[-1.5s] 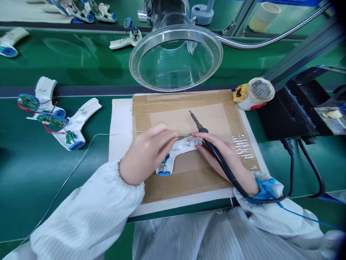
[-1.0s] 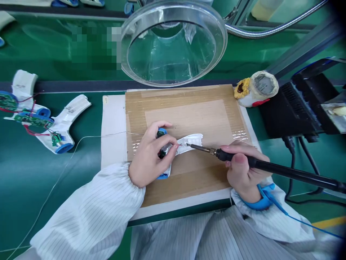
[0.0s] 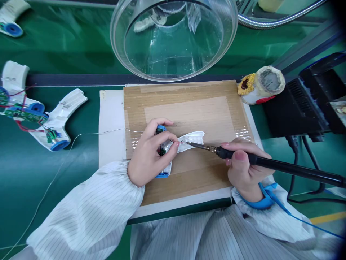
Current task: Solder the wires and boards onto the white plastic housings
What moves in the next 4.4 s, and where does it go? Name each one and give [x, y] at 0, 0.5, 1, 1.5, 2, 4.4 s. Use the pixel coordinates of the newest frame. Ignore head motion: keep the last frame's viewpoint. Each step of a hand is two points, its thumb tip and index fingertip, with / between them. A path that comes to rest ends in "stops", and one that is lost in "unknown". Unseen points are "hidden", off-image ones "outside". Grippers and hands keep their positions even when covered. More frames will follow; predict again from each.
black soldering iron: [254, 160] [258, 152] [218, 145] [252, 154] stops
white housing with circuit board: [176, 146] [176, 146] [176, 148] [177, 146] [176, 146] outside
white housing with circuit board: [11, 18] [11, 18] [11, 18] [11, 18] [11, 18] [164, 161]
left hand: [175, 141]/[177, 145] [175, 141]/[178, 146] [175, 143]/[178, 146] [176, 140]/[178, 145] [176, 140]/[178, 144] [133, 202]/[151, 196]
right hand: [233, 151]/[220, 147] [239, 147]/[227, 135] [200, 145]/[197, 130] [226, 149]/[217, 136] [223, 147]/[216, 143] [218, 153]/[232, 133]

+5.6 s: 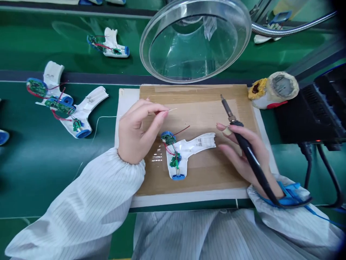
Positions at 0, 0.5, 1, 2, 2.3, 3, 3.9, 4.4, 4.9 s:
black soldering iron: [244, 144] [275, 159] [266, 163] [264, 160] [262, 164] [272, 168] [268, 167] [275, 164] [234, 150]
thin solder wire: [111, 117] [114, 126] [118, 126] [119, 127] [118, 121] [115, 110] stops
white housing with circuit board: [185, 149] [187, 150] [189, 148] [189, 148] [189, 148] [188, 149] [193, 143] stops
left hand: [165, 112]/[170, 114] [185, 140]/[186, 143] [189, 140]/[189, 143] [190, 136]/[191, 140] [184, 127]/[186, 129] [186, 126]/[192, 128] [192, 140]/[194, 143] stops
right hand: [218, 147]/[225, 128] [269, 148]/[247, 144] [245, 153]/[233, 152] [237, 151]/[229, 146] [236, 154]/[227, 150] [251, 161]/[237, 152] [247, 157]/[234, 154] [263, 156]/[242, 151] [215, 145]/[215, 132]

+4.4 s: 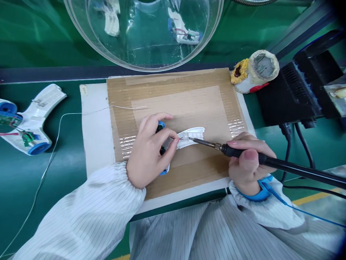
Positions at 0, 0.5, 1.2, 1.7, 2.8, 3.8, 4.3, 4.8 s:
black soldering iron: [258, 157] [218, 143] [249, 153] [254, 152] [244, 161] [208, 150] [226, 145] [206, 150]
white housing with circuit board: [175, 142] [175, 143] [176, 143] [176, 144] [171, 153] hidden hidden hidden
white housing with circuit board: [5, 108] [5, 108] [5, 108] [5, 108] [5, 108] [140, 140] [177, 149] [168, 152]
left hand: [175, 137]/[177, 141] [174, 138]/[177, 141] [175, 135]/[177, 141] [175, 135]/[177, 140] [166, 147]/[174, 150] unknown
right hand: [247, 150]/[226, 146] [200, 140]/[198, 127] [221, 144]/[215, 131] [231, 142]/[214, 141] [196, 159]/[221, 149] [193, 149]/[189, 136] [201, 148]/[213, 123] [196, 156]/[191, 135]

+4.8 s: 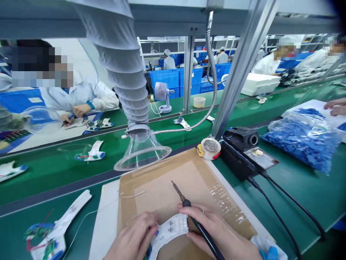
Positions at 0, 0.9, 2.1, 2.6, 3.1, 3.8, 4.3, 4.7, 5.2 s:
black soldering iron: [197, 224] [207, 205] [207, 221] [206, 225] [208, 224] [207, 223] [204, 220] [194, 219] [206, 223]
thin solder wire: [100, 209] [97, 213] [101, 226] [103, 225] [104, 225] [107, 221] [106, 209] stops
white housing with circuit board: [165, 233] [159, 230] [162, 228] [163, 228] [163, 227] [162, 227] [159, 227] [165, 223] [166, 222]
left hand: [155, 224]/[159, 224] [137, 202]/[142, 200] [157, 219]/[161, 222] [160, 219]/[162, 221] [160, 215]/[163, 218] [160, 211]/[162, 214] [157, 197]/[159, 197] [161, 218]/[167, 220] [164, 217]/[167, 221]
right hand: [194, 233]/[179, 211] [196, 205]/[191, 192] [200, 215]/[194, 214] [195, 222]/[190, 221] [198, 223]/[193, 218] [193, 221]/[187, 214] [189, 216]/[181, 203] [185, 215]/[174, 204] [195, 219]/[189, 217]

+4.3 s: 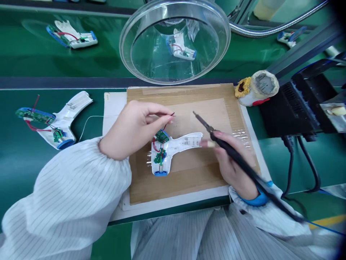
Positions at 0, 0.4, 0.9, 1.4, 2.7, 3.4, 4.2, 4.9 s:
black soldering iron: [235, 155] [212, 151] [243, 159] [247, 154] [213, 149] [242, 152] [214, 145] [211, 146]
white housing with circuit board: [172, 148] [176, 146] [176, 144] [176, 144] [178, 144] [177, 144] [175, 145] [174, 146]
left hand: [175, 120]/[176, 121] [174, 141]/[179, 144] [177, 141]/[178, 145] [177, 141]/[178, 145] [177, 139]/[178, 144] stops
right hand: [210, 147]/[208, 133] [198, 145]/[191, 133] [225, 152]/[215, 148] [242, 152]/[226, 140] [197, 146]/[195, 132] [227, 144]/[214, 143] [191, 146]/[194, 127] [190, 146]/[190, 127]

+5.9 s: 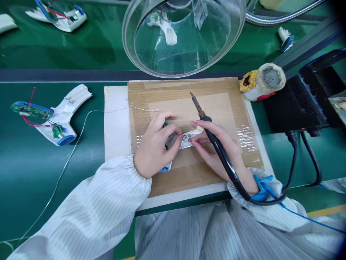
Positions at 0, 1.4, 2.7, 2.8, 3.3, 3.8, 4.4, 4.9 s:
black soldering iron: [217, 143] [215, 143] [236, 132] [241, 135] [244, 151] [228, 151] [281, 134] [263, 136]
thin solder wire: [104, 110] [104, 110] [104, 110] [104, 110] [104, 110] [104, 110] [100, 112] [95, 114]
white housing with circuit board: [180, 142] [178, 142] outside stops
white housing with circuit board: hidden [14, 19] hidden hidden [188, 145] [180, 145] [183, 139] [181, 139]
left hand: [180, 135]/[180, 138] [171, 128]/[174, 118] unknown
right hand: [196, 142]/[195, 122] [192, 140]/[195, 120] [217, 136]/[228, 117] [218, 136]/[230, 117] [214, 149]/[227, 126] [208, 148]/[205, 129] [273, 127]/[251, 119] [247, 130]/[245, 118]

